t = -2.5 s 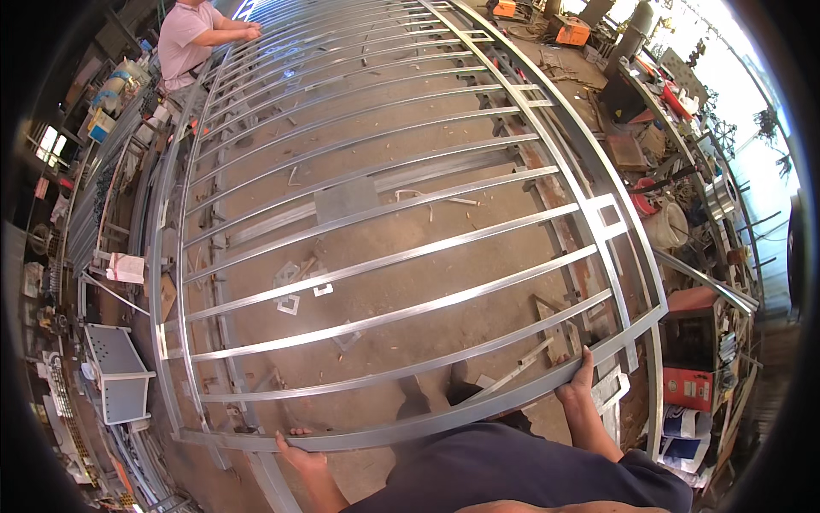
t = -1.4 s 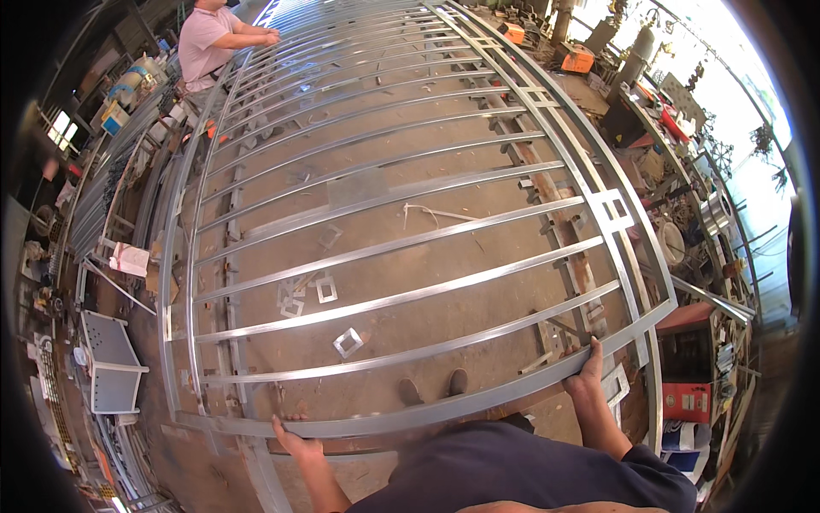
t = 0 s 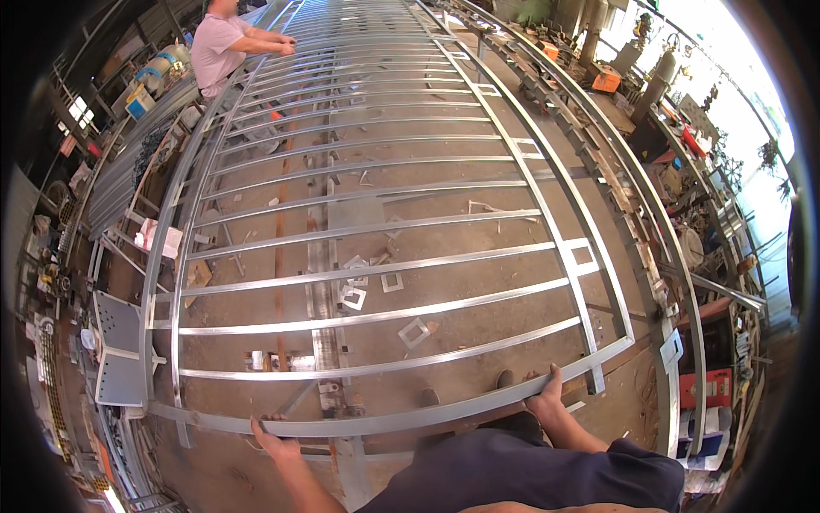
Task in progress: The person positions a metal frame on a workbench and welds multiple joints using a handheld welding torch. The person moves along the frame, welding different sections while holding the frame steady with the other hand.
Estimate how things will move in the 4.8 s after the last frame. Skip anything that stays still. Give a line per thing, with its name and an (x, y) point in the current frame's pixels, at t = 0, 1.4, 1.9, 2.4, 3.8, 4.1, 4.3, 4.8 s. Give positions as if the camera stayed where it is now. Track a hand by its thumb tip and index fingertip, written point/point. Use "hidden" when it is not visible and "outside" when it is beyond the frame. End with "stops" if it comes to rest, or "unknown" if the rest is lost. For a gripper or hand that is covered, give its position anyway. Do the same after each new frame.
metal gate frame with bars: (359, 180) (275, 217) (323, 210) hidden (716, 187) (736, 197) (736, 196) (702, 182)
left hand: (250, 417)/(263, 418) (209, 496)/(200, 466) unknown
right hand: (554, 363)/(540, 372) (575, 362)/(566, 369) (563, 390)/(541, 399) (651, 375)/(638, 391) unknown

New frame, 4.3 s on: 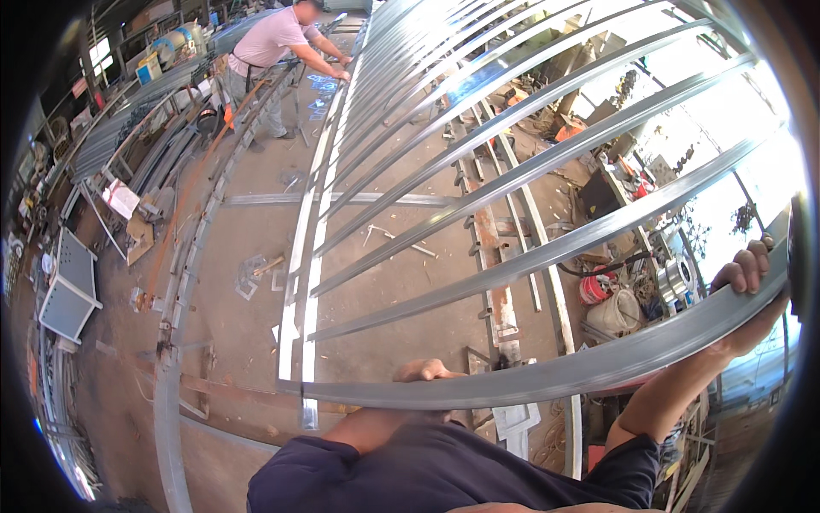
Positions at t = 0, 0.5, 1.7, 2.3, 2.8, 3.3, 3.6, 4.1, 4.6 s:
metal gate frame with bars: (493, 173) (432, 170) (378, 199) (361, 188) (363, 193) (363, 196) (363, 197) (363, 201) (405, 224)
left hand: (408, 375)/(425, 375) (368, 366)/(377, 379) (251, 384)/(253, 388) (236, 373)/(242, 375) (237, 370)/(243, 367) (236, 367)/(240, 366) (234, 364)/(238, 363) (238, 365)/(242, 364) (346, 390)/(343, 376)
right hand: (781, 275)/(771, 256) (726, 315)/(714, 293) (489, 390)/(461, 384) (467, 386)/(435, 379) (457, 383)/(424, 378) (452, 384)/(417, 379) (447, 382)/(414, 379) (448, 383)/(416, 378) (414, 387)/(409, 393)

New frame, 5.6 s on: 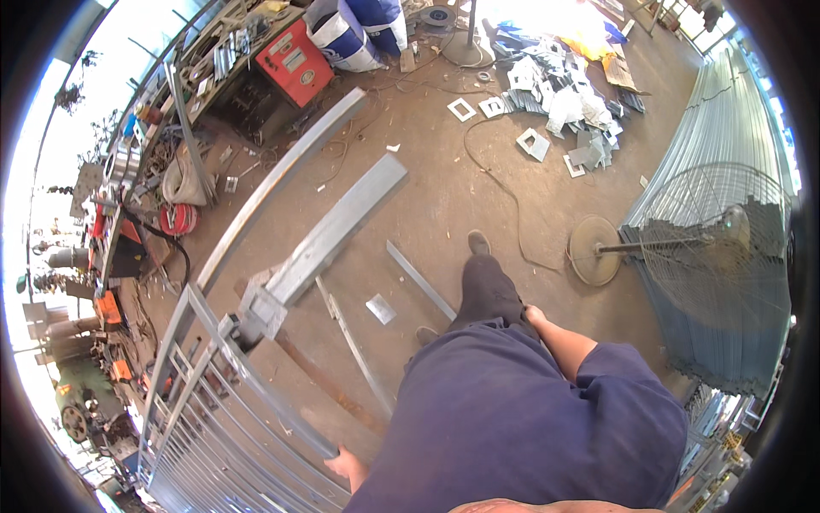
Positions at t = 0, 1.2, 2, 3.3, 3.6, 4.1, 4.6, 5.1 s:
metal gate frame with bars: (224, 430) (268, 497) stops
welding torch with red-taped handle and black cable: hidden hidden (118, 194) (118, 194) (118, 194) (118, 194) (129, 175) (81, 196)
left hand: (335, 446)/(323, 460) (348, 140)/(360, 152) (349, 156)/(362, 175) (224, 244)/(232, 255) (199, 266)/(206, 272) (185, 277)/(193, 281) (161, 270)/(170, 272) (145, 265)/(153, 267)
right hand: (515, 313)/(517, 314) (500, 88)/(505, 91) (340, 57)/(345, 58) (169, 175)/(174, 175) (109, 190)/(114, 191) (125, 175)/(130, 170) (145, 173)/(148, 174) (102, 172)/(104, 170)

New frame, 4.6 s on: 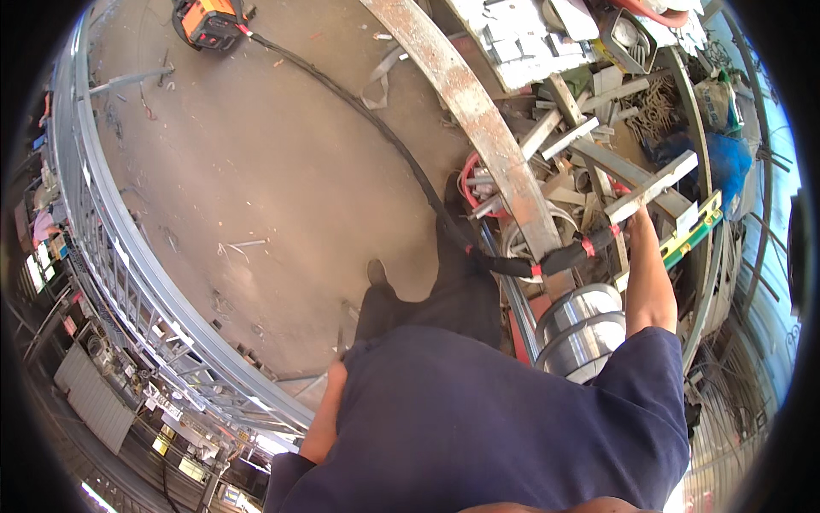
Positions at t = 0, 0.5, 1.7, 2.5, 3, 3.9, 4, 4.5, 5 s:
welding torch with red-taped handle and black cable: (628, 215) (694, 331) (306, 491) outside outside (310, 478) (284, 471) (252, 511) (286, 462)
left hand: (347, 354)/(348, 349) (361, 295)/(361, 287) (319, 511)/(307, 507) outside outside (334, 474)/(325, 470) (320, 462)/(312, 456) (341, 423)/(336, 407) (345, 483)/(343, 480)
right hand: (617, 185)/(609, 188) (685, 275)/(685, 273) (355, 427)/(340, 411) (378, 413)/(374, 410) (413, 460)/(406, 457) (331, 495)/(317, 492) (304, 493)/(300, 487) outside/(269, 504) (293, 467)/(288, 456)

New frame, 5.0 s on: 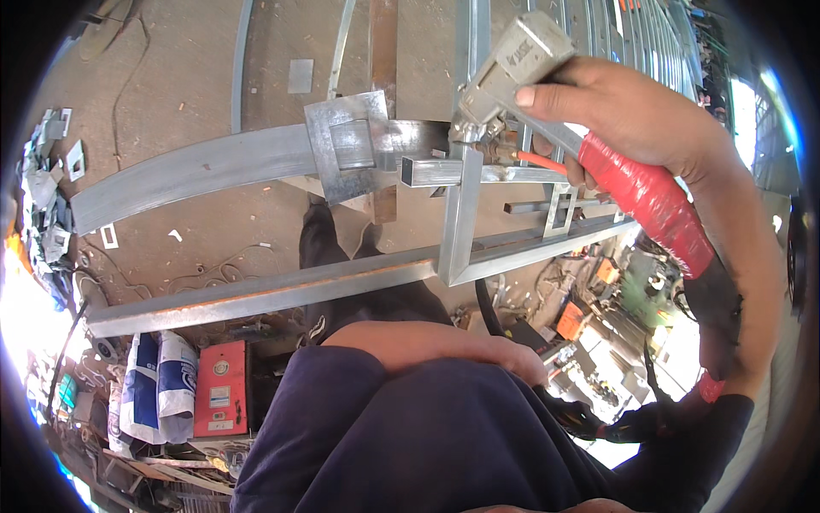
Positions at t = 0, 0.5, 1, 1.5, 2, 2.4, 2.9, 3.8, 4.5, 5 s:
welding torch with red-taped handle and black cable: (551, 115) (492, 87) (490, 91) (487, 89) (491, 86) (498, 83) (509, 84) (524, 90) (582, 174) (468, 247)
left hand: (524, 401)/(529, 394) (545, 376)/(548, 369) (549, 381)/(560, 368) (557, 381)/(561, 364) (567, 370)/(577, 357) (570, 371)/(577, 355) (569, 359)/(580, 349) (565, 373)/(577, 354) (502, 371)/(512, 357) (481, 336)/(480, 311)
right hand: (515, 103)/(519, 108) (433, 73)/(456, 94) (422, 80)/(455, 102) (411, 86)/(445, 102) (415, 83)/(454, 103) (425, 86)/(465, 102) (441, 80)/(470, 94) (455, 83)/(487, 104) (590, 217)/(569, 208) (462, 271)/(464, 260)

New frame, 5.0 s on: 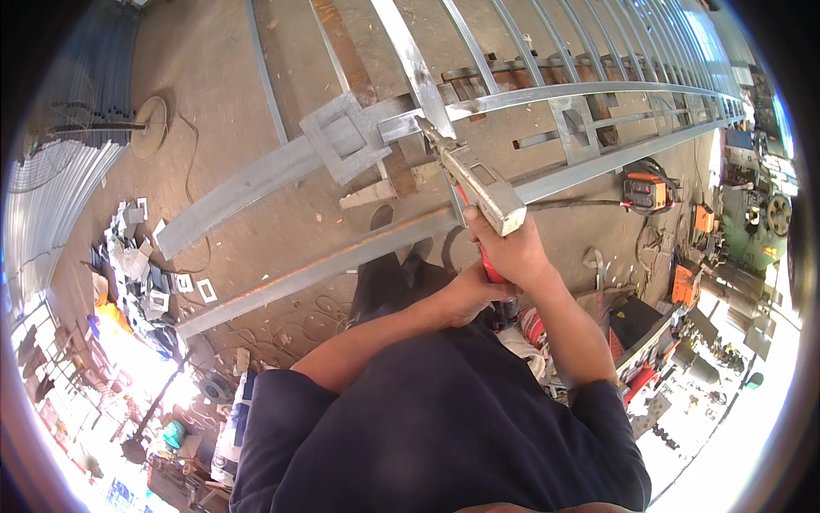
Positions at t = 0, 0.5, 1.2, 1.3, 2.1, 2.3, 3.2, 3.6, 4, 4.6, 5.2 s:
welding torch with red-taped handle and black cable: (480, 192) (476, 192) (472, 192) (472, 191) (480, 201) (482, 204) (483, 216) (532, 225) (536, 193) (498, 190) (488, 192)
left hand: (520, 294)/(522, 270) (507, 299)/(518, 274) (507, 305)/(521, 281) (508, 306)/(522, 282) (510, 314)/(528, 286) (511, 317)/(530, 290) (511, 320)/(527, 297) (469, 278)/(467, 248) (251, 137)/(244, 144) (264, 126)/(253, 142) (268, 126)/(260, 141)
right hand: (467, 209)/(479, 206) (456, 211)/(484, 176) (447, 209)/(481, 163) (448, 210)/(481, 164) (455, 220)/(487, 175) (455, 224)/(487, 178) (458, 235)/(492, 188) (515, 249)/(520, 225) (528, 203)/(518, 201) (493, 215)/(499, 180) (474, 217)/(495, 169)

